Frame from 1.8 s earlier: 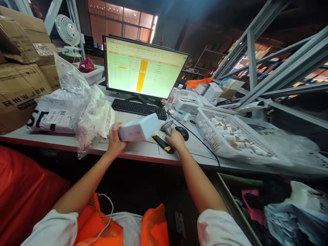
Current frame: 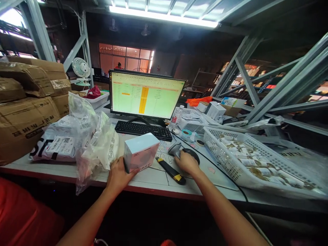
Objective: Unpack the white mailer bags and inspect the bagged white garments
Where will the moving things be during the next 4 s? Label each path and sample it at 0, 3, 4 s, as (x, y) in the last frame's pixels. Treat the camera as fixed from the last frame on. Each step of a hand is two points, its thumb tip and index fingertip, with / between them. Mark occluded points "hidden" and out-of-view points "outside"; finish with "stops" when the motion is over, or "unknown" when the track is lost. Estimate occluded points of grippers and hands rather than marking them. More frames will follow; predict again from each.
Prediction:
grey barcode scanner: (177, 151) (181, 156) (181, 156)
left hand: (135, 167)/(125, 160) (36, 214)/(30, 201) (96, 161)/(81, 152)
right hand: (176, 156)/(179, 154) (186, 150)/(188, 145) (188, 155)/(187, 148)

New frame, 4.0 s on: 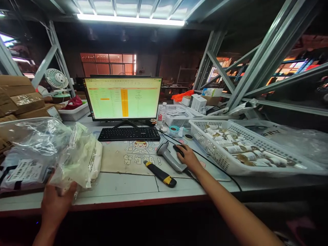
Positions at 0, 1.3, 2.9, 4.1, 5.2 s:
cream-white garment in clear bag: (79, 159) (80, 160) (82, 164) (136, 162) (112, 179)
bagged white garment with pink tag: (44, 137) (44, 137) (49, 123) (48, 161) (40, 167)
left hand: (74, 181)/(56, 173) (74, 180)/(60, 173) (40, 146)/(40, 153) (28, 151)/(15, 151) (92, 170)/(85, 154)
right hand: (177, 152)/(175, 145) (177, 153)/(174, 146) (119, 159)/(131, 132) (155, 144)/(147, 140) (134, 141)/(133, 131)

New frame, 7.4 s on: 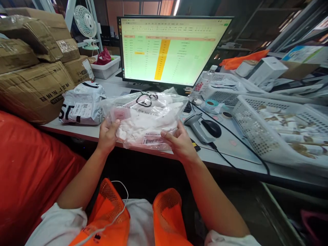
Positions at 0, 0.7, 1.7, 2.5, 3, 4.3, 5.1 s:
cream-white garment in clear bag: (149, 142) (155, 135) (170, 136) stops
bagged white garment with pink tag: (145, 118) hidden (145, 108) (148, 115) (149, 116) hidden (180, 124)
left hand: (120, 119)/(120, 113) (138, 131)/(132, 119) (117, 121)/(121, 115) (131, 135)/(125, 123) (130, 136)/(125, 127) (169, 164)/(174, 155) (156, 139)/(154, 133)
right hand: (161, 129)/(166, 111) (172, 139)/(174, 127) (177, 101)/(184, 86) (190, 102)/(233, 64) (194, 101)/(238, 63) unknown

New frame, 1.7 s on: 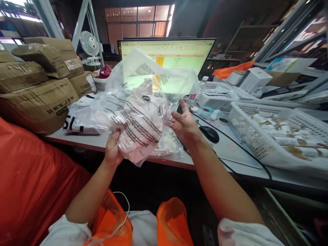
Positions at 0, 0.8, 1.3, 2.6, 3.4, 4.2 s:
bagged white garment with pink tag: (143, 118) (147, 124) (147, 124) hidden (177, 132) (175, 134)
left hand: (118, 130)/(122, 124) (131, 143)/(126, 132) (131, 144)/(126, 135) (167, 170)/(172, 160) (154, 146)/(153, 141) (144, 147)/(143, 154)
right hand: (172, 111)/(178, 97) (182, 112)/(215, 81) (185, 111)/(218, 80) unknown

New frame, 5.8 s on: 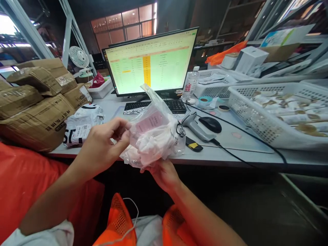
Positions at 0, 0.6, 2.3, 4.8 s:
bagged white garment with pink tag: (153, 137) (156, 138) (123, 145) (124, 161)
left hand: (129, 133)/(130, 132) (136, 132)/(134, 139) unknown
right hand: (153, 155)/(148, 154) (159, 154)/(154, 145) (138, 165)/(131, 161) (128, 137)/(126, 121)

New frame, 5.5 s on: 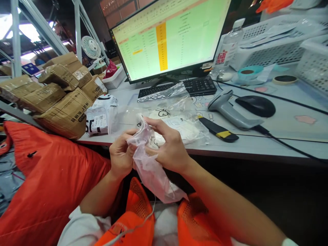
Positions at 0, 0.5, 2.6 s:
bagged white garment with pink tag: (151, 164) (153, 167) (161, 179)
left hand: (140, 143)/(138, 145) (135, 152)/(134, 150) (136, 152)/(131, 157)
right hand: (139, 144)/(140, 119) (148, 136)/(142, 133) (137, 114)/(144, 125)

